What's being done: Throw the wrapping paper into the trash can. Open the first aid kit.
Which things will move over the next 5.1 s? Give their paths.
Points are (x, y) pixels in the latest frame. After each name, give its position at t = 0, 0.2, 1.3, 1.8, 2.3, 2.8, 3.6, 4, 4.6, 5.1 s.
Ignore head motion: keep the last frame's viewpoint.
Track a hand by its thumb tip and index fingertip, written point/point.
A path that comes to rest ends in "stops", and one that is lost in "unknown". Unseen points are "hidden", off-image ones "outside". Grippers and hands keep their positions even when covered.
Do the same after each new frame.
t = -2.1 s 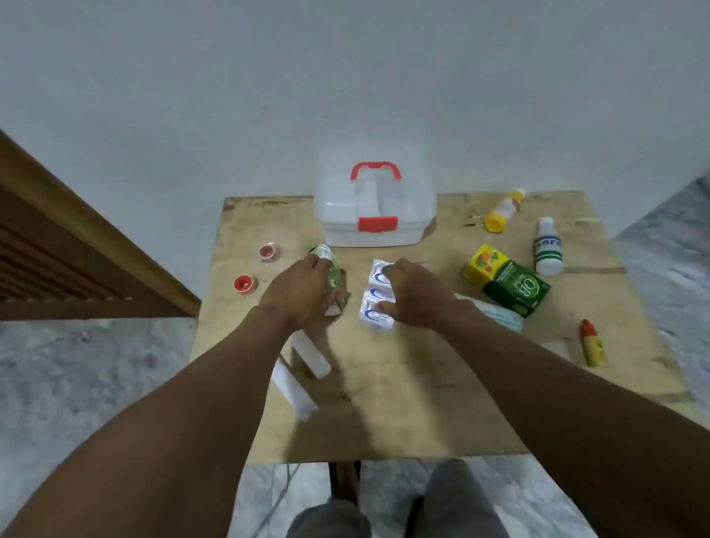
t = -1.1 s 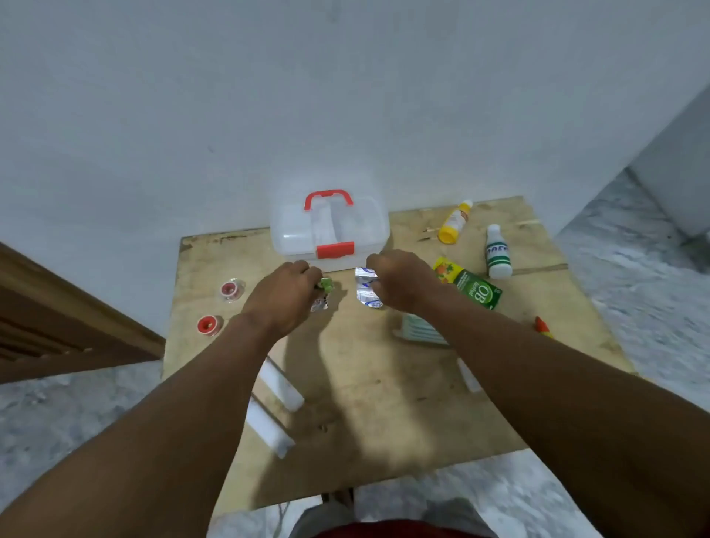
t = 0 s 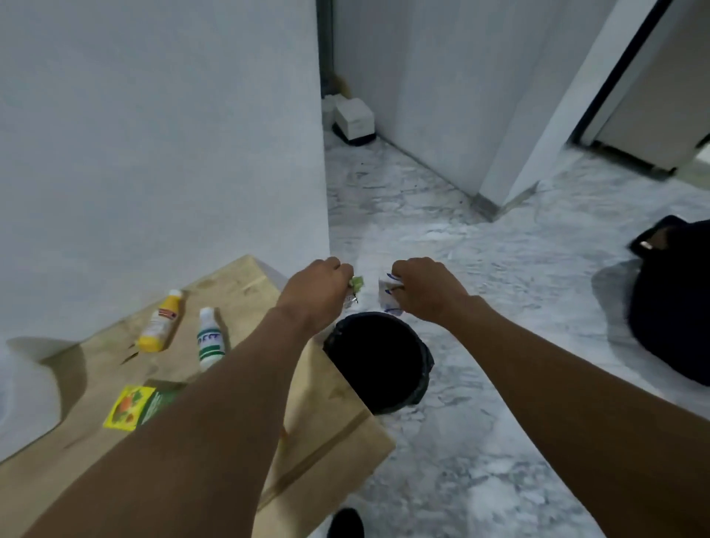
green crumpled wrapper: (354, 289) (368, 299) (367, 390) (362, 370) (368, 382) (368, 382) hidden hidden hidden hidden
white and blue wrapper: (388, 294) (396, 296) (390, 372) (378, 375) (378, 375) (378, 375) hidden hidden hidden hidden
clear first aid kit with red handle: (20, 402) (20, 402) (20, 402) (20, 402) (20, 402) (20, 402) (20, 402) (20, 402) (3, 404) outside
left hand: (341, 283)/(339, 278) (366, 281)/(362, 279) (363, 370)/(363, 365) (386, 358)/(368, 343) (389, 276)/(363, 256) outside outside outside outside outside
right hand: (402, 286)/(406, 284) (410, 282)/(414, 281) (395, 348)/(388, 346) (400, 344)/(389, 334) (405, 256)/(394, 237) outside/(306, 491) outside outside outside outside

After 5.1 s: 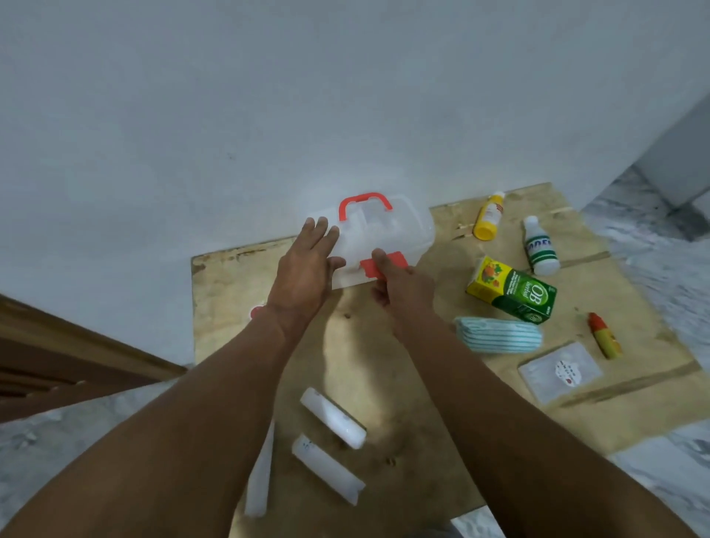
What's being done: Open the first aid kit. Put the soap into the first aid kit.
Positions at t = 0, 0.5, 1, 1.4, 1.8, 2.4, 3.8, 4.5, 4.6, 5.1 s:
clear first aid kit with red handle: (377, 238) (371, 239) (363, 237) (361, 240) (371, 250) (374, 242) (378, 260) stops
left hand: (334, 263)/(331, 235) (347, 254)/(332, 235) (341, 264)/(314, 239) (353, 269)/(314, 239) (357, 274)/(316, 242) (359, 268)/(312, 232) (363, 300)/(328, 256) (363, 301)/(319, 259) (362, 302)/(321, 260) (362, 300)/(328, 260)
right hand: (373, 254)/(378, 267) (401, 250)/(408, 228) (397, 265)/(395, 252) (391, 246)/(391, 244) (400, 210)/(399, 205) (391, 164)/(389, 166) (393, 160)/(387, 128) (494, 303)/(492, 276) (516, 309)/(520, 282) (534, 314)/(548, 285)

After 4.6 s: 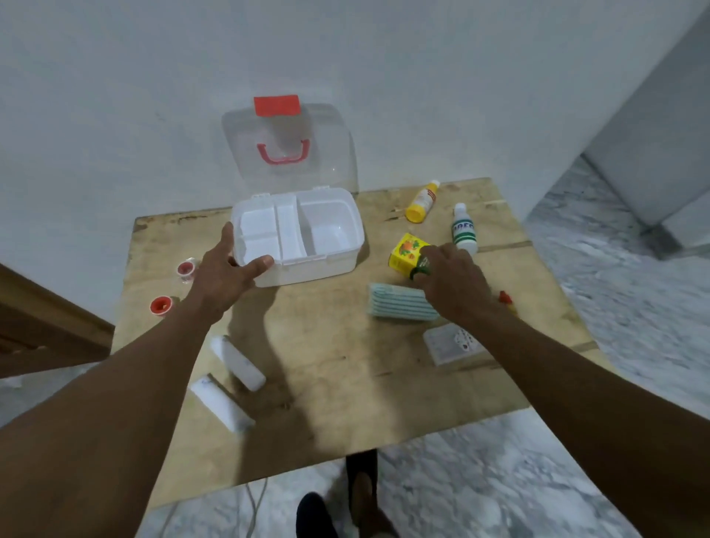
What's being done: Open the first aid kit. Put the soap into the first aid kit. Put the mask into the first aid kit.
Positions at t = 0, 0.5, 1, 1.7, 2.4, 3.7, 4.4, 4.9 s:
green and yellow soap box: (417, 260) (429, 263) (393, 196) (310, 224) (312, 235) stops
light blue face mask pack: (404, 302) (404, 302) (404, 302) (404, 302) (404, 302) (403, 302) (356, 211) (328, 237)
left hand: (271, 258)/(240, 220) (271, 257)/(246, 220) (273, 255)/(247, 219) (273, 252)/(241, 217) (281, 257)/(240, 215) (289, 257)/(241, 216) stops
right hand: (416, 276)/(425, 254) (443, 287)/(459, 263) (417, 223)/(424, 190) (326, 234)/(330, 207) (309, 257)/(310, 230) (423, 319)/(417, 289) (385, 219)/(378, 200) (346, 228)/(341, 219)

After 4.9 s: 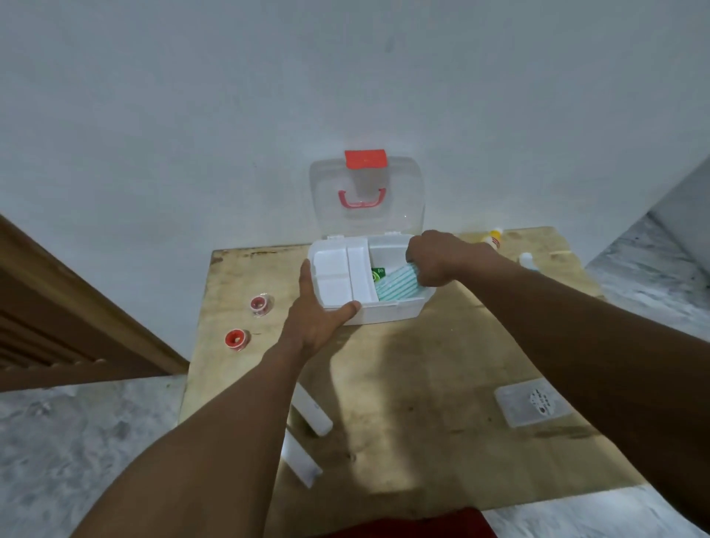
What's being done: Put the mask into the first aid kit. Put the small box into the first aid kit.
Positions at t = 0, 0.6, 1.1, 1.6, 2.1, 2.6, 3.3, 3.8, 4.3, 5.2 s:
light blue face mask pack: (399, 283) (395, 283) (388, 290) (382, 295) stops
small clear plastic box: (535, 402) (535, 402) (535, 402) (535, 402) (535, 402) (535, 402) (518, 397) (500, 340) (419, 269) (383, 264)
right hand: (419, 275)/(415, 266) (413, 278)/(416, 272) (399, 290)/(399, 281) (393, 291)/(388, 287) (399, 283)/(398, 283) (449, 305)/(443, 291) (548, 421)/(536, 380) (518, 365)/(522, 325) (434, 285)/(445, 256) (388, 277)/(394, 254)

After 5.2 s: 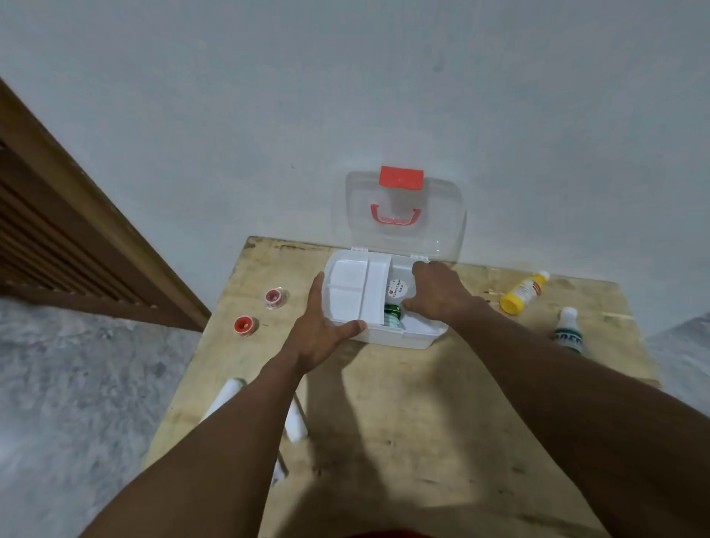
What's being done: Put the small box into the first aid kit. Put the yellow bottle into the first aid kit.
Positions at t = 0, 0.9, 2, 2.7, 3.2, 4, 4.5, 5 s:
yellow bottle with white cap: (524, 293) (524, 293) (524, 293) (511, 302) (504, 301) (518, 285) (438, 268) (425, 274)
left hand: (368, 323)/(331, 272) (368, 324)/(328, 274) (369, 323)/(321, 272) (378, 322)/(348, 278) (376, 319)/(347, 273) (375, 323)/(331, 275) (366, 317)/(323, 270) (367, 315)/(325, 270)
right hand: (401, 301)/(414, 278) (391, 294)/(405, 277) (451, 292)/(448, 283) (533, 288)/(546, 282) (524, 273)/(541, 271) (512, 282)/(542, 255) (425, 273)/(453, 236) (415, 285)/(435, 253)

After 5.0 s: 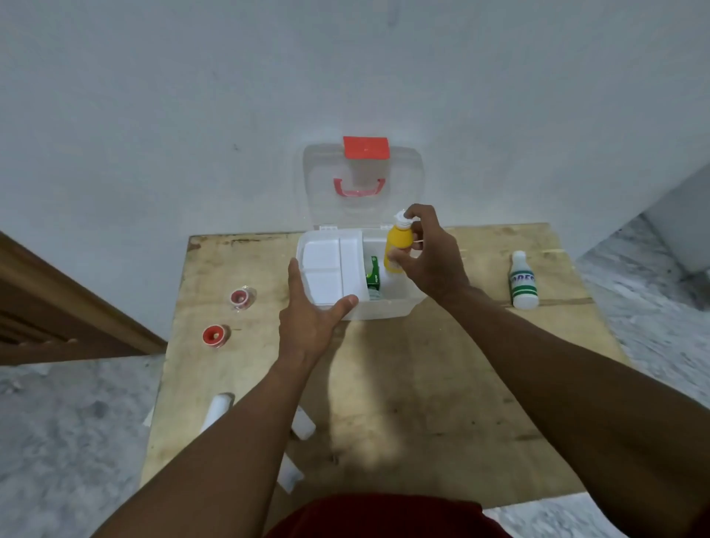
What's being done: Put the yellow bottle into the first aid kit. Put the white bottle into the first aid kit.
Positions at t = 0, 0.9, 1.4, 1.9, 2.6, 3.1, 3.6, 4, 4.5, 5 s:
white bottle with green label: (522, 281) (522, 281) (522, 281) (522, 281) (522, 281) (522, 281) (520, 283) (513, 277) (491, 263) (422, 251)
left hand: (353, 295)/(296, 258) (357, 296)/(297, 258) (356, 295)/(296, 257) (358, 294)/(300, 257) (355, 297)/(302, 258) (361, 296)/(311, 259) (365, 298)/(335, 261) (368, 297)/(332, 259) (364, 297)/(322, 258) (355, 297)/(298, 258)
right hand: (392, 256)/(407, 221) (396, 260)/(404, 225) (398, 263)/(409, 232) (399, 263)/(410, 233) (432, 256)/(447, 239) (541, 282)/(551, 274) (520, 267)/(527, 249) (504, 269)/(506, 248) (487, 262)/(497, 225) (418, 260)/(433, 218)

